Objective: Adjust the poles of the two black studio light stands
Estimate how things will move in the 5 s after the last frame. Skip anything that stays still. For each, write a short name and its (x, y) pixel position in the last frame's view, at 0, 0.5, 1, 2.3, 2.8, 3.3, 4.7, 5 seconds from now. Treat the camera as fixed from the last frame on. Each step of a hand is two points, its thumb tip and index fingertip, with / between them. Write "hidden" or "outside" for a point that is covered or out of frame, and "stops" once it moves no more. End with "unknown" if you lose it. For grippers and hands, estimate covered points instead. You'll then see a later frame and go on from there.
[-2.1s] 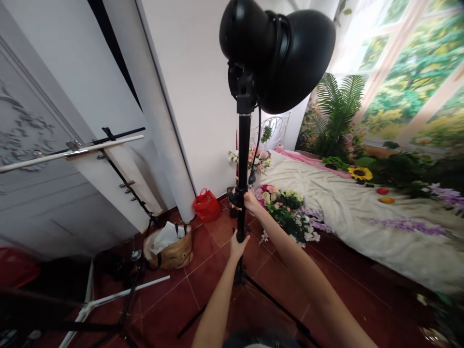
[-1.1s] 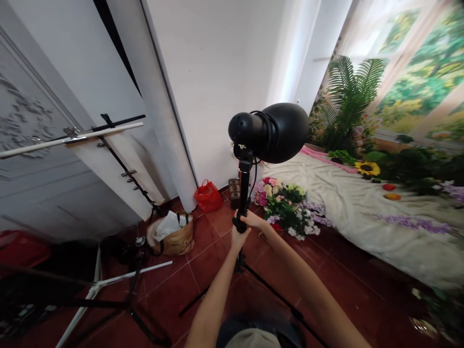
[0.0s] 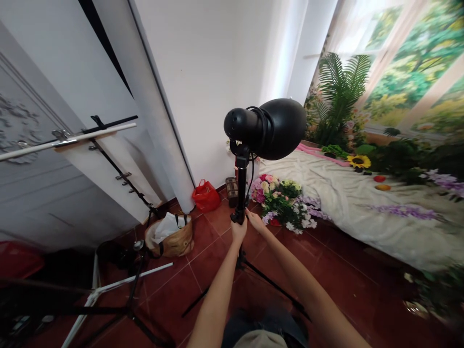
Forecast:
black light stand with dome reflector lamp: (241, 195) (241, 195) (241, 194) (240, 194) (235, 190) (303, 283) hidden hidden
left hand: (246, 217)/(243, 214) (246, 217)/(242, 214) (246, 217)/(242, 215) (246, 217)/(245, 217) (251, 217)/(246, 215) (367, 306)/(367, 306) unknown
right hand: (246, 209)/(245, 218) (244, 212)/(245, 215) (243, 213)/(246, 217) (245, 214)/(249, 227) (319, 304)/(327, 318) outside unknown

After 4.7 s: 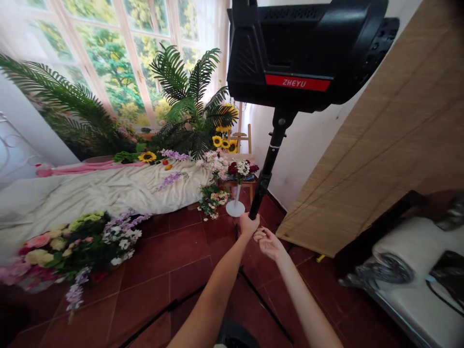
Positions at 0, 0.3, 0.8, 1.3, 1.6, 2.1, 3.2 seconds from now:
black light stand with ZHEYU studio light: (266, 174) (266, 174) (266, 177) (265, 178) (266, 178) (261, 191) (258, 201)
right hand: (261, 229)/(265, 231) (258, 228)/(261, 234) (265, 231)/(260, 241) (253, 195)/(267, 180) (251, 191)/(256, 183) (246, 208)/(254, 200) (250, 223)/(257, 210)

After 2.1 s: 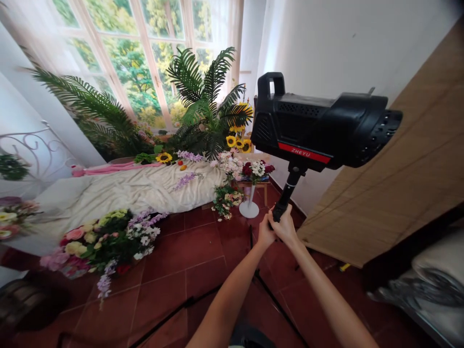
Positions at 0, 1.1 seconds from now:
black light stand with ZHEYU studio light: (286, 196) (281, 206)
right hand: (270, 213)/(279, 206) (274, 230)/(281, 216)

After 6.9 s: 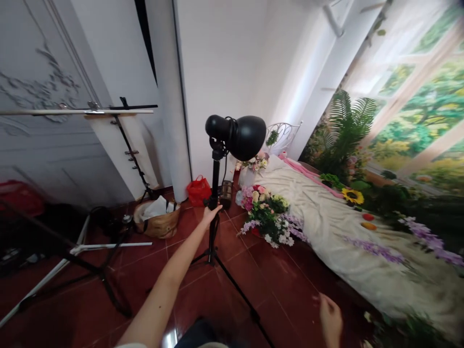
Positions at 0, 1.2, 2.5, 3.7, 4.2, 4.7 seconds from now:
black light stand with dome reflector lamp: (215, 186) (217, 190) (215, 190) (216, 187) (218, 168) (220, 156)
right hand: (307, 284)/(308, 286) (223, 211)/(220, 208) (219, 212)/(219, 208) (211, 204)/(210, 204) (210, 186)/(212, 186) (209, 173)/(212, 176)

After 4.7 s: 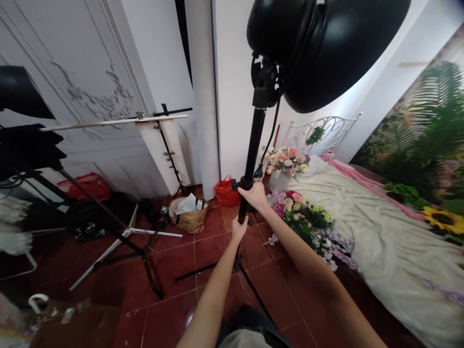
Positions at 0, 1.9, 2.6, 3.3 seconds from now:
black light stand with dome reflector lamp: (252, 159) (248, 161) (248, 162) (244, 165)
right hand: (239, 187)/(242, 190) (247, 217)/(248, 221) (253, 227)/(249, 222) (253, 225)/(250, 223)

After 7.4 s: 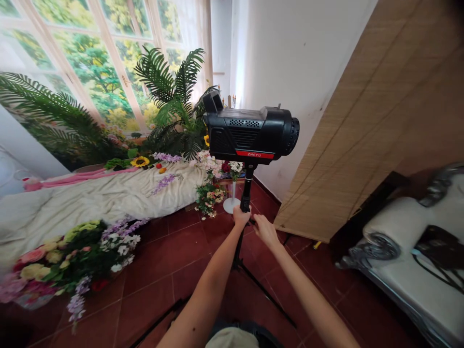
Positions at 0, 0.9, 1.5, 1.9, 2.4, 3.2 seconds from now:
black light stand with ZHEYU studio light: (246, 196) (247, 193) (248, 187) (251, 176) (252, 165) (249, 173)
right hand: (252, 226)/(254, 222) (238, 206)/(240, 201) (237, 197)/(241, 196) (237, 188)/(240, 187) (238, 175)/(241, 176) (257, 231)/(254, 222)

